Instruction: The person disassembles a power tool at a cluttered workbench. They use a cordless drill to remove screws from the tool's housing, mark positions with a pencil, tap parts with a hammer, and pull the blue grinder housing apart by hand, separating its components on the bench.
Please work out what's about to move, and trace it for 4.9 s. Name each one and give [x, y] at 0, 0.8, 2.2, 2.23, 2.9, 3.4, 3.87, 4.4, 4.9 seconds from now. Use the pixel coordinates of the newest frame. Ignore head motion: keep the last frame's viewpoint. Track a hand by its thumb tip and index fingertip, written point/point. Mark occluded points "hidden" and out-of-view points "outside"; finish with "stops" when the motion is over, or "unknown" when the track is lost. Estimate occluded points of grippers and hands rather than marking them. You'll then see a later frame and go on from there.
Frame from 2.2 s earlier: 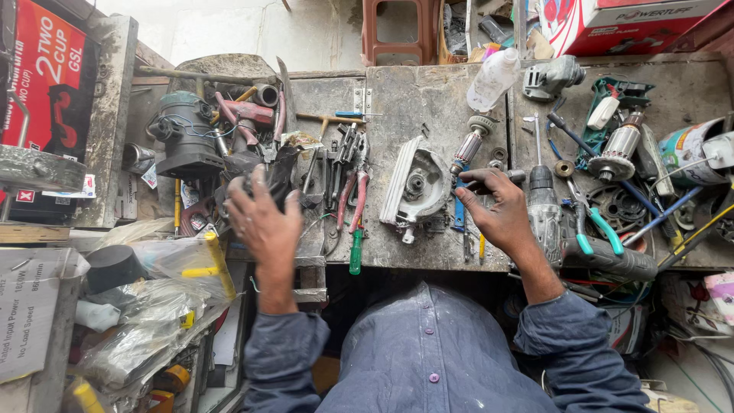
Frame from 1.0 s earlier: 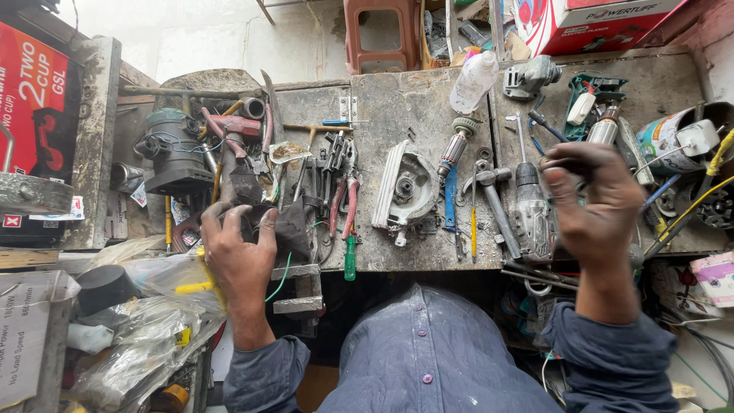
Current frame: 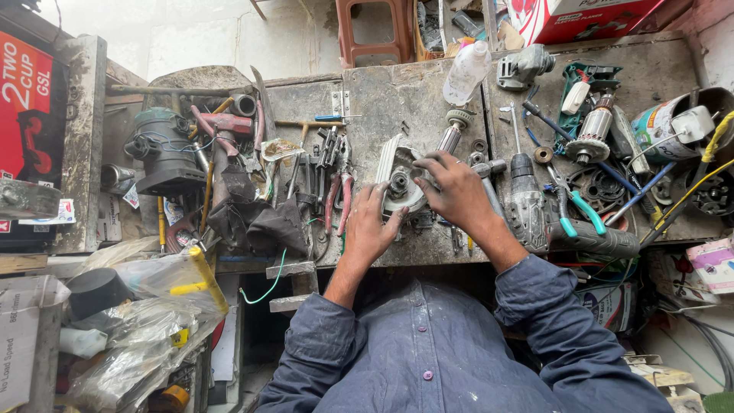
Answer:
thin metal pick: hidden hidden hidden hidden [468, 200] [458, 196] [424, 196] [408, 194] [433, 172]
left hand: [403, 210]/[386, 183] [406, 213]/[387, 184] [412, 223]/[393, 162] [412, 224]/[394, 162] [410, 224]/[400, 161] [411, 222]/[403, 164] [408, 223]/[404, 163] [407, 222]/[402, 164] [404, 212]/[405, 163]
right hand: [417, 182]/[417, 165] [449, 177]/[447, 163] [462, 229]/[472, 225] [462, 227]/[472, 225] [460, 230]/[474, 217] [471, 205]/[474, 197] [428, 196]/[426, 190] [405, 198]/[402, 191] [436, 169]/[443, 162]

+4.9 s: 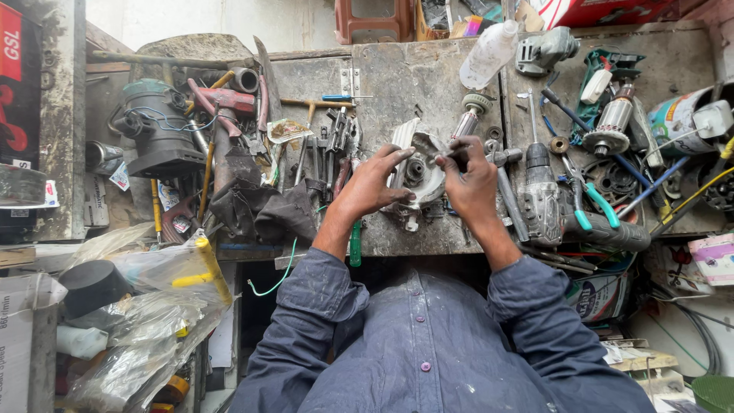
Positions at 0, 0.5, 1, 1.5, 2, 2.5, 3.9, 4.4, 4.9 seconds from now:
thin metal pick: [442, 158] [429, 151] [429, 151] [428, 155] [430, 152] [428, 151] [427, 151] [430, 152] [427, 158]
right hand: [444, 156]/[452, 148] [438, 152]/[438, 144] [436, 145]/[439, 144] [437, 153]/[439, 150] [440, 151]/[440, 144] [437, 151]/[439, 143] [441, 151]/[438, 140] [442, 149]/[443, 141] [435, 158]/[434, 150]

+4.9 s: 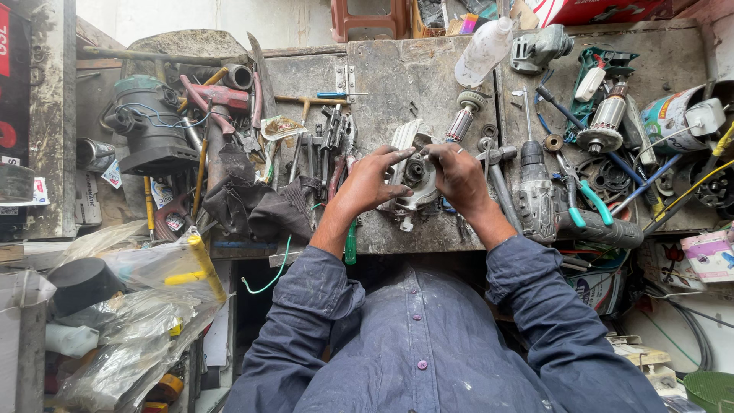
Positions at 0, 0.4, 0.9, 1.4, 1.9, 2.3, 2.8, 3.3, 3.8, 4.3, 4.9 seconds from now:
grey cordless drill: [537, 204] [537, 204] [537, 204] [537, 204] [537, 204] [537, 204] [537, 204] [537, 204] [537, 204] [537, 204] [551, 194]
thin metal pick: [422, 156] [424, 157] [423, 148] [429, 156] [435, 148] hidden hidden hidden hidden hidden hidden
left hand: [408, 196]/[412, 151] [409, 196]/[412, 151] [410, 197]/[414, 150] [410, 199]/[413, 151] [409, 198]/[413, 148] [409, 200]/[414, 149] [410, 199]/[413, 150] [409, 198]/[412, 150] [406, 197]/[410, 148] [404, 174]/[400, 138] [399, 153]/[391, 127]
right hand: [430, 156]/[430, 147] [432, 159]/[432, 150] [435, 146]/[433, 139] [436, 157]/[441, 154] [417, 177]/[429, 167] [432, 173]/[420, 163] [421, 177]/[429, 168] [472, 173]/[469, 158] [454, 191]/[461, 168] [562, 244]/[555, 196] [542, 235]/[566, 183]

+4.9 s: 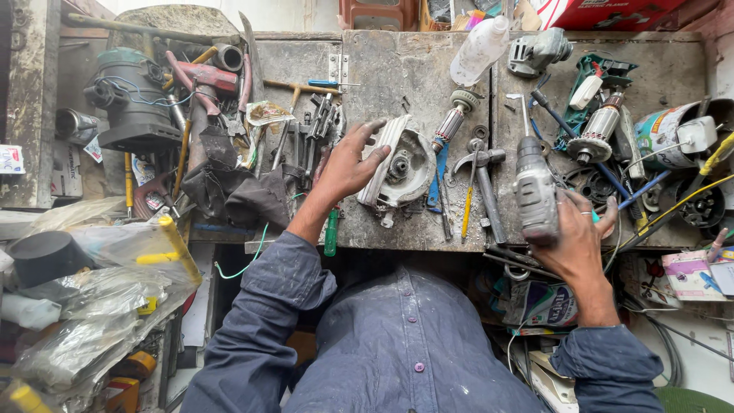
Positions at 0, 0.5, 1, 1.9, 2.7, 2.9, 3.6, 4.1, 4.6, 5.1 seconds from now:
grey cordless drill: [536, 201] [620, 214] [609, 237] [531, 235] [533, 210] [509, 180] [514, 166] [513, 194] [517, 160] [557, 189]
silver metal gear housing: [399, 165] [398, 166] [411, 171] [409, 175] [408, 176] [407, 177] [407, 178] [408, 186] [407, 179] [402, 165]
left hand: [388, 148]/[383, 120] [372, 158]/[365, 118] [422, 147]/[421, 113] [410, 125]/[418, 116] [409, 128]/[415, 120] [411, 130]/[413, 123] [410, 126]/[409, 120] [412, 140]/[411, 140] [411, 129]/[410, 128] [391, 174]/[396, 164]
right hand: [528, 241]/[556, 191] [580, 246]/[587, 213] [571, 266]/[574, 242] [526, 287]/[530, 261] [520, 267]/[518, 220] [509, 250]/[497, 205] [496, 242]/[485, 206] [497, 294]/[496, 245] [506, 250]/[498, 208] [519, 235]/[511, 216]

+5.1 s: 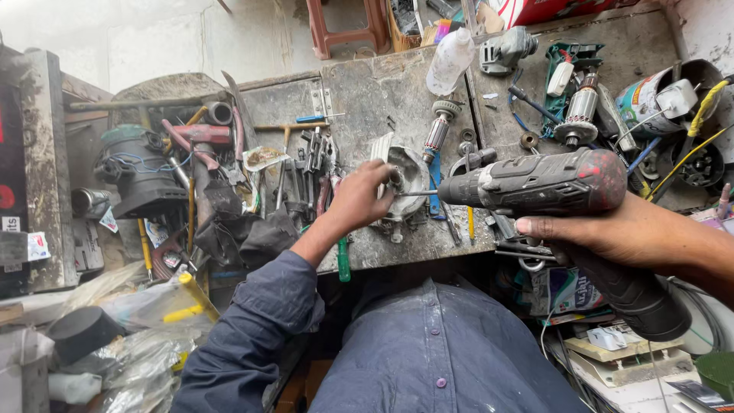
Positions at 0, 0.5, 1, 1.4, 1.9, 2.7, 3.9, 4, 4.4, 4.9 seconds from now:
grey cordless drill: [545, 184] [561, 208] [564, 208] [545, 202] [524, 174] [595, 173] [554, 164] [547, 162] [545, 175] [549, 192]
left hand: [391, 190]/[393, 179] [385, 196]/[384, 195] [389, 201]/[394, 182] [395, 198]/[394, 187] [393, 199]/[397, 184] [406, 191]/[397, 183] [405, 179]/[398, 125] [410, 180]/[396, 126] [415, 178]/[399, 130] [416, 181]/[400, 133]
right hand: [525, 228]/[514, 210] [547, 255]/[531, 204] [546, 256]/[528, 215] [523, 248]/[508, 206] [517, 227]/[505, 205] [559, 233]/[540, 185] [539, 214]/[534, 181] [534, 213]/[518, 179] [539, 221]/[525, 181] [544, 239]/[515, 180]

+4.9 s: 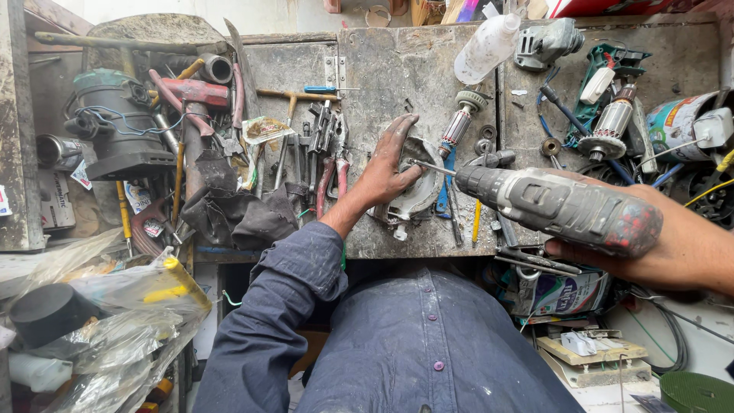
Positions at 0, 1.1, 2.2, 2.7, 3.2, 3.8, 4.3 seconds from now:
grey cordless drill: [564, 209] [569, 157] [580, 168] [634, 216] [538, 211] [514, 198] [519, 201]
left hand: [421, 170]/[413, 117] [424, 181]/[412, 116] [409, 158]/[411, 137] [412, 144]/[412, 137] [395, 156]/[395, 135] [391, 170]/[393, 162] [395, 168]/[397, 160]
right hand: [551, 256]/[531, 189] [541, 217]/[530, 169] [543, 211]/[533, 180] [582, 247]/[580, 194] [521, 239]/[557, 178] [526, 222]/[526, 171] [526, 230]/[530, 175]

